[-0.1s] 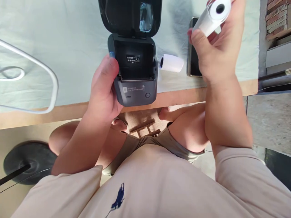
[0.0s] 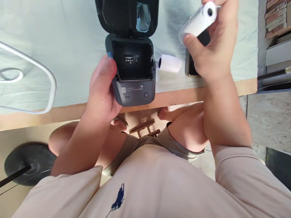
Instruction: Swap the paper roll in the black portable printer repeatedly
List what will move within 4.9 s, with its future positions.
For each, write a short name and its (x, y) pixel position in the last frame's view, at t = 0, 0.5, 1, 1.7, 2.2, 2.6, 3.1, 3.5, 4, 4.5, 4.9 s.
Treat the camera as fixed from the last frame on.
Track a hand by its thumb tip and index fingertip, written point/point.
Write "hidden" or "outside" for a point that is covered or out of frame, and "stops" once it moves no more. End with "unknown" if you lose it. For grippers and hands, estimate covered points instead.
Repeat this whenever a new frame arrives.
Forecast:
black portable printer: (131, 62) (130, 61) (131, 64) (131, 64) (130, 62) (133, 64) (131, 66) (138, 66) (132, 76) (138, 78) (135, 76)
white paper roll with narrow core: (198, 23) (185, 35) stops
thin paper roll with wide black core: (170, 64) (165, 64) (169, 58) (169, 33) (186, 23) (144, 54) (132, 77) (139, 78) (133, 100) (140, 101) (136, 97)
left hand: (116, 56)/(128, 59) (105, 48)/(129, 53) (112, 53)/(126, 56) (114, 57)/(126, 57) (115, 53)/(127, 57) (121, 59)/(127, 56) (121, 63)/(124, 62) (141, 90)/(128, 59) (132, 79)/(124, 54) (106, 56)/(132, 51) (103, 50)/(125, 50)
right hand: (186, 38)/(190, 13) (166, 73)/(158, 56) (171, 48)/(181, 27) (179, 30)/(170, 18) (177, 28)/(166, 36) (143, 74)/(151, 53) (133, 82)/(134, 82) unknown

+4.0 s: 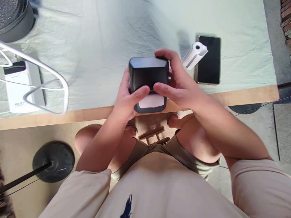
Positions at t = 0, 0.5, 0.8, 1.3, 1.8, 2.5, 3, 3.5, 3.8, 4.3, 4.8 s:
black portable printer: (149, 83) (154, 85) (152, 83) (154, 78) (156, 79) (149, 77) (149, 76) (151, 78) (152, 79) (150, 77) (147, 74)
white paper roll with narrow core: (194, 56) (194, 56) (194, 56) (194, 56) (194, 56) (194, 56) (191, 52) (172, 64) (155, 75) (151, 83) (145, 80)
thin paper roll with wide black core: (151, 101) (157, 102) (153, 99) (156, 81) (162, 87) (178, 70) (173, 76) stops
left hand: (150, 85)/(144, 67) (134, 69)/(151, 64) (130, 65)/(145, 64) (146, 72)/(148, 65) (147, 76)/(151, 70) (137, 68)/(147, 72) (138, 69)/(146, 72) (140, 71)/(146, 70) (144, 72)/(146, 68) (151, 88)/(140, 62) (148, 87)/(139, 65)
right hand: (151, 88)/(150, 55) (159, 84)/(155, 54) (155, 94)/(151, 62) (169, 68)/(173, 70) (166, 94)/(161, 81) (170, 84)/(170, 67) (182, 61)/(188, 46) unknown

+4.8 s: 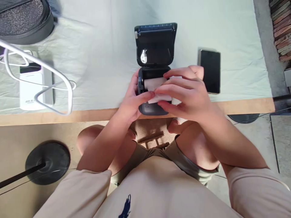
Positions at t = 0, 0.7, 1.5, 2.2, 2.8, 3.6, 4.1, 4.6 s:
black portable printer: (155, 81) (157, 84) (159, 91) (158, 86) (155, 75) (151, 74) (142, 68) (143, 68)
white paper roll with narrow core: (156, 87) (159, 92) (163, 106) (159, 100) (157, 81) (209, 49) (187, 67) (187, 67)
thin paper roll with wide black core: (176, 84) (176, 84) (176, 84) (176, 84) (176, 84) (176, 84) (176, 84) (179, 72)
left hand: (155, 93)/(148, 73) (160, 99)/(149, 71) (155, 82)/(152, 71) (139, 74)/(149, 83) (145, 77)/(152, 76) (142, 71)/(150, 76) (124, 67)/(134, 50) (128, 70)/(140, 60)
right hand: (159, 98)/(155, 94) (189, 75)/(198, 23) (163, 96)/(159, 78) (163, 95)/(158, 71) (178, 58)/(179, 64) (198, 47)/(200, 41) (188, 71)/(191, 49) (174, 83)/(185, 51)

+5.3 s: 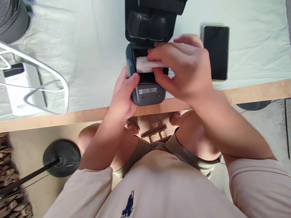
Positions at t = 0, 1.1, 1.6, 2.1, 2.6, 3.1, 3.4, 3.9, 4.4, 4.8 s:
black portable printer: (147, 68) (145, 73) (144, 76) (145, 76) (151, 70) (146, 70) (143, 66) (140, 64) (144, 68) (144, 69)
white paper roll with narrow core: (186, 51) (186, 51) (186, 51) (186, 51) (186, 51) (186, 51) (186, 51) (188, 48) (171, 43) (148, 62)
thin paper roll with wide black core: (150, 64) (147, 91) (145, 93) (145, 96) (154, 77) (214, 42) (178, 72) (170, 71) stops
left hand: (138, 69)/(144, 64) (150, 89)/(141, 68) (123, 60)/(140, 61) (121, 61)/(141, 64) (137, 70)/(148, 67) (129, 64)/(144, 64) (125, 58)/(140, 62) (120, 61)/(138, 60) (128, 61)/(140, 64) (130, 62)/(142, 64)
right hand: (151, 69)/(148, 68) (182, 51)/outside (151, 73)/(147, 46) (154, 91)/(148, 56) (161, 75)/(158, 66) (215, 44)/(201, 31) (170, 82)/(168, 70) (178, 59)/(187, 37) (173, 65)/(173, 25) (160, 64)/(153, 69)

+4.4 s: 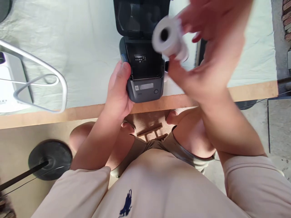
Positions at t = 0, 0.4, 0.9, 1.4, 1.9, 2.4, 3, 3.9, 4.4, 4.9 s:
black portable printer: (143, 63) (142, 64) (140, 62) (140, 62) (147, 67) (144, 65) (142, 73) (148, 75) (145, 64) (149, 66)
white paper roll with narrow core: (170, 39) (146, 57) (138, 66) (140, 56) (149, 64) (146, 74) (143, 96) (147, 94) (146, 70) (164, 60)
left hand: (127, 54)/(139, 59) (128, 56)/(141, 60) (119, 55)/(138, 60) (139, 74)/(139, 62) (149, 83)/(143, 63) (146, 81)/(141, 67) (139, 71)/(141, 63) (128, 58)/(135, 68) (136, 62)/(140, 64) (142, 68)/(142, 63)
right hand: (172, 62)/(174, 21) (159, 60)/(152, 65) (150, 73)/(155, 78) (152, 77)/(152, 77) (153, 69)/(151, 68) (153, 80)/(154, 81) (147, 80)/(140, 60) (156, 83)/(143, 59) (168, 50)/(172, 58) unknown

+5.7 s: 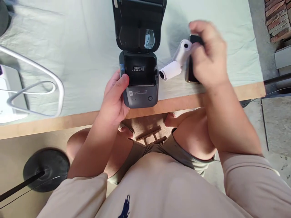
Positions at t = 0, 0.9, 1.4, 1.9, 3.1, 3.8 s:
thin paper roll with wide black core: (170, 71) (169, 76) (167, 80) (165, 65) (149, 72) (146, 74)
left hand: (130, 71)/(134, 72) (128, 71)/(137, 71) (129, 70)/(139, 70) (135, 74)/(136, 68) (131, 74)/(132, 70) (136, 79)/(134, 70)
right hand: (191, 55)/(183, 34) (168, 82)/(164, 74) (173, 92)/(159, 80) (157, 71)/(160, 58) (156, 78)/(150, 62) (146, 80)/(143, 70)

